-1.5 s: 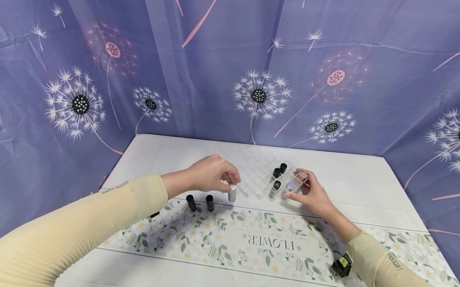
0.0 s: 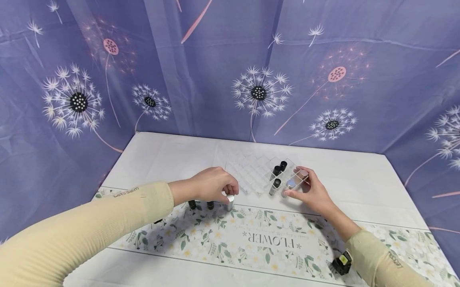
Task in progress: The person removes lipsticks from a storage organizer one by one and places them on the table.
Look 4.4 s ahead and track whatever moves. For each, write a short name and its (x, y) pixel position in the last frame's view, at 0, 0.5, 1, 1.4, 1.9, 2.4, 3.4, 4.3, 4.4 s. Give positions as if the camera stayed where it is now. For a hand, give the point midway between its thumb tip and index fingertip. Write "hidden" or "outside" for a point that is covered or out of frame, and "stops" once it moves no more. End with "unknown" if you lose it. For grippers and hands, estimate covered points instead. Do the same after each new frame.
left hand: (235, 201) (235, 200) (236, 198) (236, 190) (234, 175) (230, 164) (226, 159) (230, 164) (230, 165)

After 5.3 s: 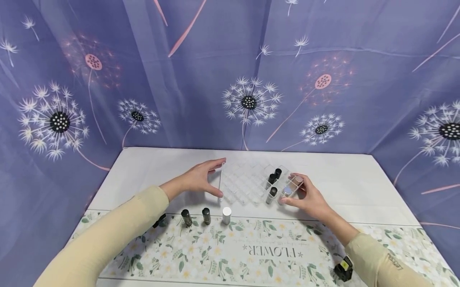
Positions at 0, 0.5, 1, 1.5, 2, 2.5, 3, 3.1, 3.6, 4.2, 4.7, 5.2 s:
right hand: (290, 187) (289, 187) (290, 187) (291, 185) (295, 184) (301, 177) (292, 170) (288, 169) (274, 173) stops

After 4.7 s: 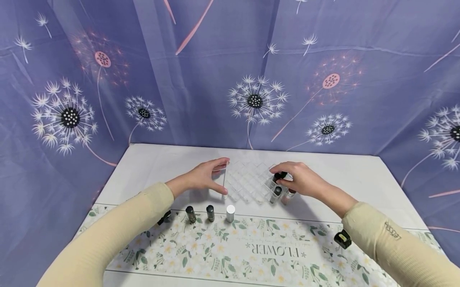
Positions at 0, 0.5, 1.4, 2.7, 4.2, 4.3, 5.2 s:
black lipstick: (275, 179) (275, 178) (277, 173) (273, 183) (245, 215) stops
right hand: (277, 177) (276, 175) (278, 168) (275, 178) (245, 214) stops

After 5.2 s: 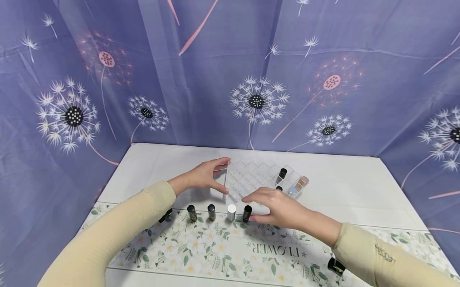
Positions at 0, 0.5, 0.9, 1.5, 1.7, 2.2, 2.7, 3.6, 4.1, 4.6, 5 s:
right hand: (248, 210) (265, 193) (272, 182) (277, 183) (278, 184) (279, 188) (280, 190) (280, 188) (284, 183) stops

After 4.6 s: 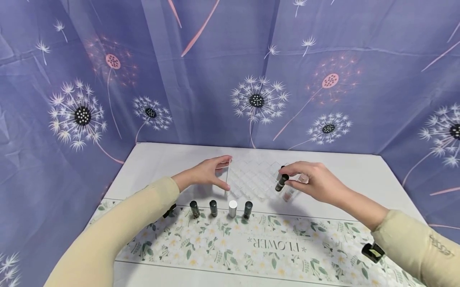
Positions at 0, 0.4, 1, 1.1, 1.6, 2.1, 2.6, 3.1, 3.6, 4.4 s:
black lipstick: (282, 183) (281, 183) (272, 199) (270, 201) (264, 210) stops
right hand: (285, 178) (287, 178) (276, 195) (274, 197) (267, 205) (266, 207) (267, 207) (269, 203) (278, 188) (285, 170)

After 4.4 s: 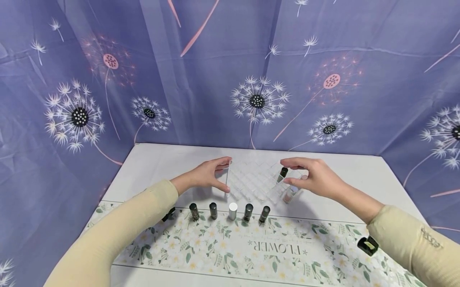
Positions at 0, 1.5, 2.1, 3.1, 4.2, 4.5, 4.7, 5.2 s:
black lipstick: (282, 175) (282, 175) (282, 175) (282, 172) (286, 170) (286, 175) (286, 180) (284, 195)
right hand: (286, 172) (286, 168) (285, 169) (286, 168) (292, 165) (293, 170) (293, 175) (290, 189)

